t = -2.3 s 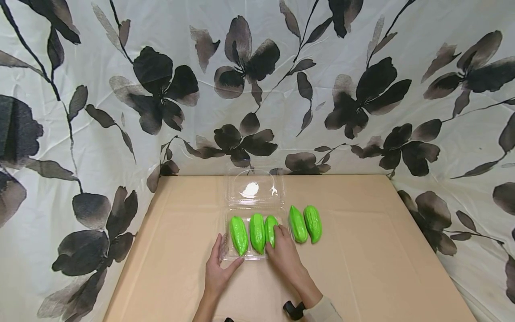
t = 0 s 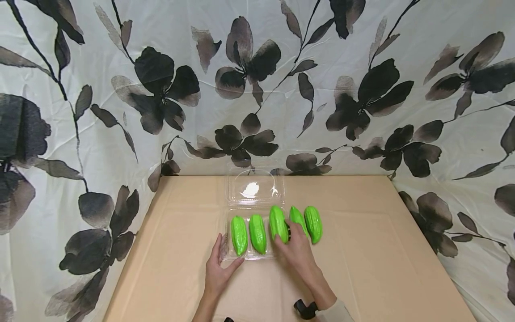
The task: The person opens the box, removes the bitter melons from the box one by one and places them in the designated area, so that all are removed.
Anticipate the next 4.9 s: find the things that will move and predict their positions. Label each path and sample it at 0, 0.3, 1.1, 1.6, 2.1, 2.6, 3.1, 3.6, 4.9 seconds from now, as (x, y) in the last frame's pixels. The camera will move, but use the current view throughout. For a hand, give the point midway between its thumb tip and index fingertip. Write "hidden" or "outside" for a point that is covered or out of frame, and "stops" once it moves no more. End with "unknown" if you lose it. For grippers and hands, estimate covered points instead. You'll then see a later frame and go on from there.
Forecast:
green bitter melon: (278, 224) (284, 222) (299, 219) (306, 219) (309, 219) (310, 219) (312, 220) (315, 218) (323, 215)
right hand: (280, 229) (285, 228) (302, 224) (308, 224) (311, 224) (312, 224) (314, 225) (318, 224) (328, 220)

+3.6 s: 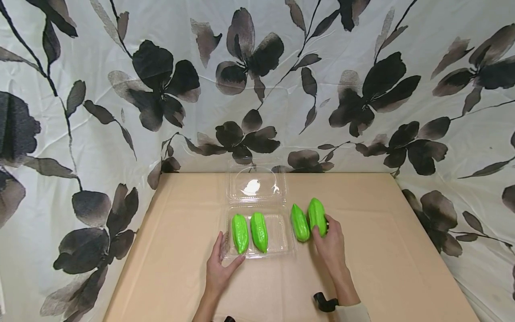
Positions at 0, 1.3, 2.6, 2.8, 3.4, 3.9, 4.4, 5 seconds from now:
green bitter melon: (317, 217) (326, 214) (339, 216) (336, 218) (332, 219) stops
right hand: (320, 223) (330, 219) (343, 221) (342, 223) (337, 224) (336, 224) (336, 222) (330, 219)

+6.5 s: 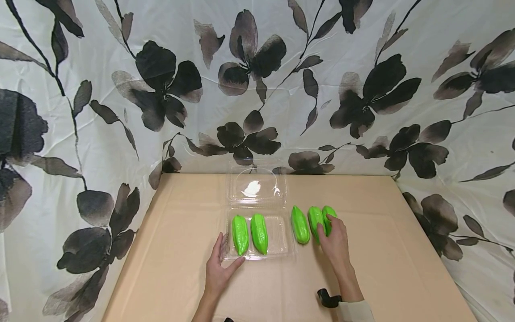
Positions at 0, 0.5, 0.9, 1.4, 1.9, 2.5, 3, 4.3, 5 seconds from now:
right hand: (323, 221) (322, 222) (321, 223) (320, 223) (316, 221) (301, 221) (285, 222) (268, 228) (267, 229)

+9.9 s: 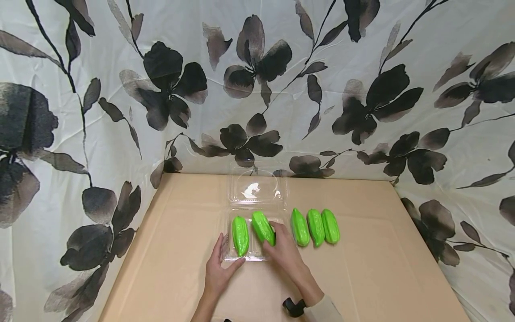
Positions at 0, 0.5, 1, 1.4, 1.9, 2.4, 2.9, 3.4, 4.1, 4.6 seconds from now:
green bitter melon: (263, 229) (274, 222) (291, 217) (310, 214) (328, 214) (341, 214) (348, 217) (347, 221) (345, 225) (345, 225)
right hand: (266, 234) (277, 228) (294, 224) (313, 221) (332, 221) (346, 221) (353, 223) (352, 227) (350, 233) (349, 232)

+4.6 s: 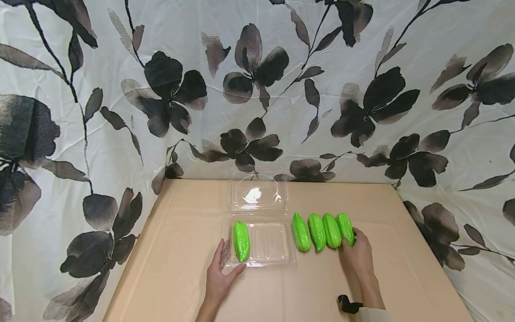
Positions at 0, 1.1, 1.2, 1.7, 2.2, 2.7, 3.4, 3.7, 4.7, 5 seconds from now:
right hand: (351, 236) (350, 234) (349, 234) (349, 233) (347, 230) (342, 228) (333, 226) (330, 226) (325, 229) (323, 230)

